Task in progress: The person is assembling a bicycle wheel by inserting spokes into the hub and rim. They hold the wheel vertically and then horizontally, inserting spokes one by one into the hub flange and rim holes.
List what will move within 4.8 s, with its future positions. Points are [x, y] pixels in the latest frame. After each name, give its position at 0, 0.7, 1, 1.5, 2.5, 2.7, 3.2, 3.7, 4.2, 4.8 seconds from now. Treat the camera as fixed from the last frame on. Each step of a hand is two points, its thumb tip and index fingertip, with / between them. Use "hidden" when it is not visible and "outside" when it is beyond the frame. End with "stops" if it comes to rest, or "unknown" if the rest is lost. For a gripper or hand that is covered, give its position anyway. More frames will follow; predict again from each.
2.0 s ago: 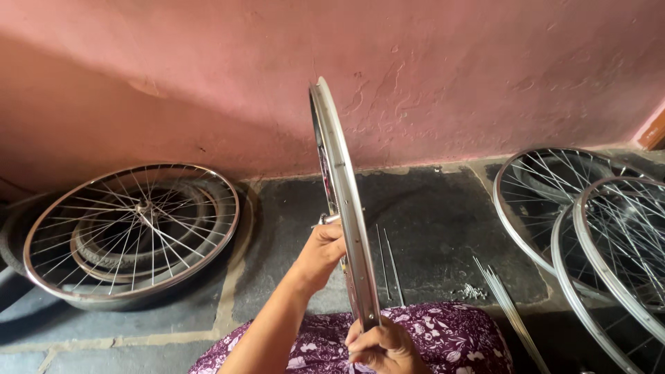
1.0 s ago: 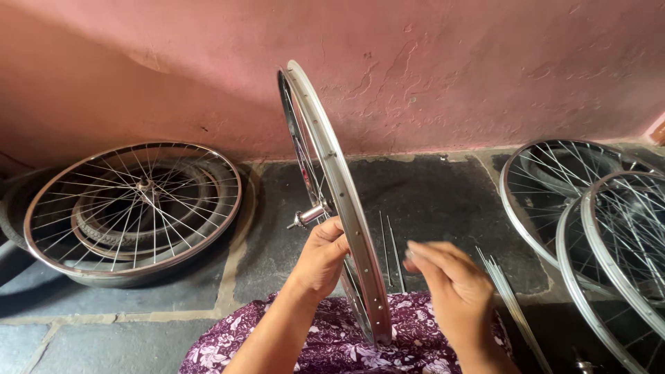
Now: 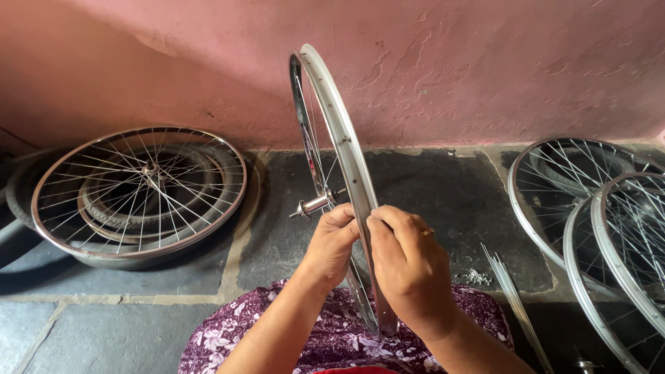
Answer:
left hand: [364, 221]/[370, 218] [357, 220]/[367, 216] [348, 225]/[360, 212] [350, 224]/[359, 220] [349, 223]/[357, 217] [349, 224]/[356, 219] [354, 215]/[366, 214] [353, 229]/[357, 230] [348, 221]/[353, 217] [321, 174]/[305, 136]
right hand: [375, 230]/[373, 217] [377, 243]/[366, 221] [368, 247]/[359, 225] [356, 318]/[388, 268] [359, 322]/[366, 282] [358, 322]/[364, 283] [360, 319]/[364, 284] [358, 331]/[361, 300] [356, 325]/[358, 294] [378, 305]/[371, 293]

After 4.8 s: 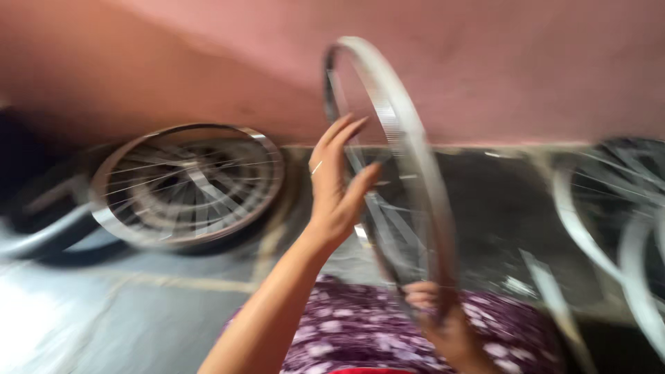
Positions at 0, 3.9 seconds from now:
partly laced silver bicycle wheel with hub: [387, 187] [335, 127]
left hand: [373, 169]/[358, 129] [327, 36]/[307, 36]
right hand: [421, 309]/[414, 295] [455, 184]/[460, 179]

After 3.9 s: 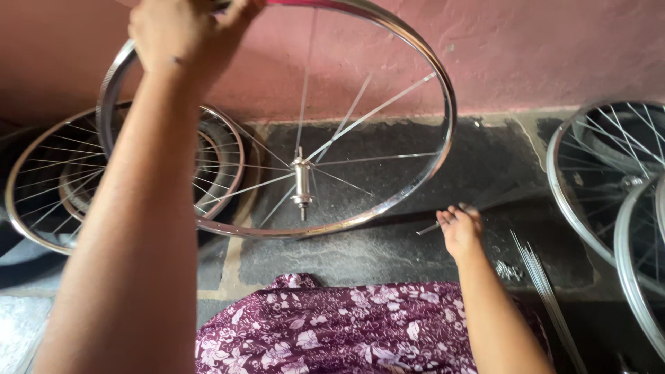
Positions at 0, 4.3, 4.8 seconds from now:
partly laced silver bicycle wheel with hub: [291, 140] [332, 199] [336, 193]
single metal spoke: [453, 219] [494, 320] [494, 320]
left hand: outside [317, 57]/[288, 34] [320, 55]/[297, 29]

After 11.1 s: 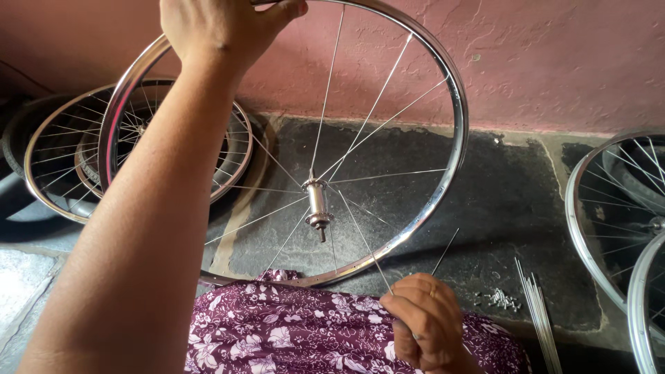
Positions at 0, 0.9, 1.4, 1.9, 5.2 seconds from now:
single metal spoke: [367, 245] [343, 246] [340, 237] [302, 174] hidden
single metal spoke: [445, 252] [445, 252] [445, 252] [445, 252] [362, 258]
left hand: [297, 12]/outside [315, 13]/[265, 9] [319, 13]/[273, 3] [304, 15]/outside unknown
right hand: [396, 319]/[391, 303] [365, 316]/[358, 301] [351, 283]/[331, 262] [431, 223]/[437, 213] [353, 265]/[349, 253]

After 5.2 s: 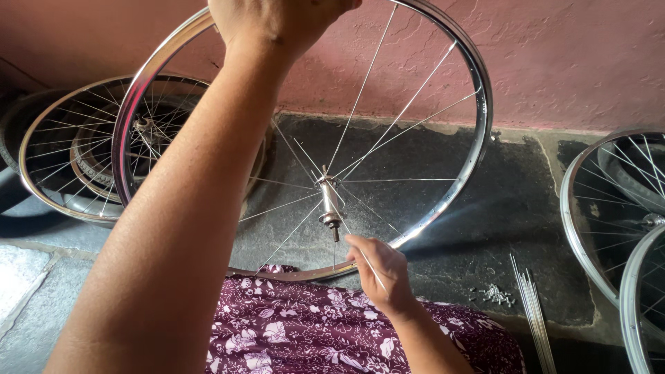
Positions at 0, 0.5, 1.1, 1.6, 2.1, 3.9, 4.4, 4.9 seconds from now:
partly laced silver bicycle wheel with hub: hidden hidden [343, 160] [402, 162] [385, 160] [265, 151] [249, 165] [232, 180]
single metal spoke: hidden hidden hidden [344, 153] [328, 159] hidden hidden hidden
single metal spoke: [355, 241] [342, 231] [364, 183] [380, 148] [372, 140] hidden hidden hidden
bundle of metal spokes: [533, 315] [533, 315] [533, 315] [533, 315] [533, 315] [533, 315] [495, 351] [499, 359]
right hand: [348, 250]/[344, 239] [351, 268]/[344, 226] [335, 243]/[355, 205] [394, 218]/[401, 205] [387, 220]/[399, 210] [459, 263]/[473, 256] outside [518, 372]/outside

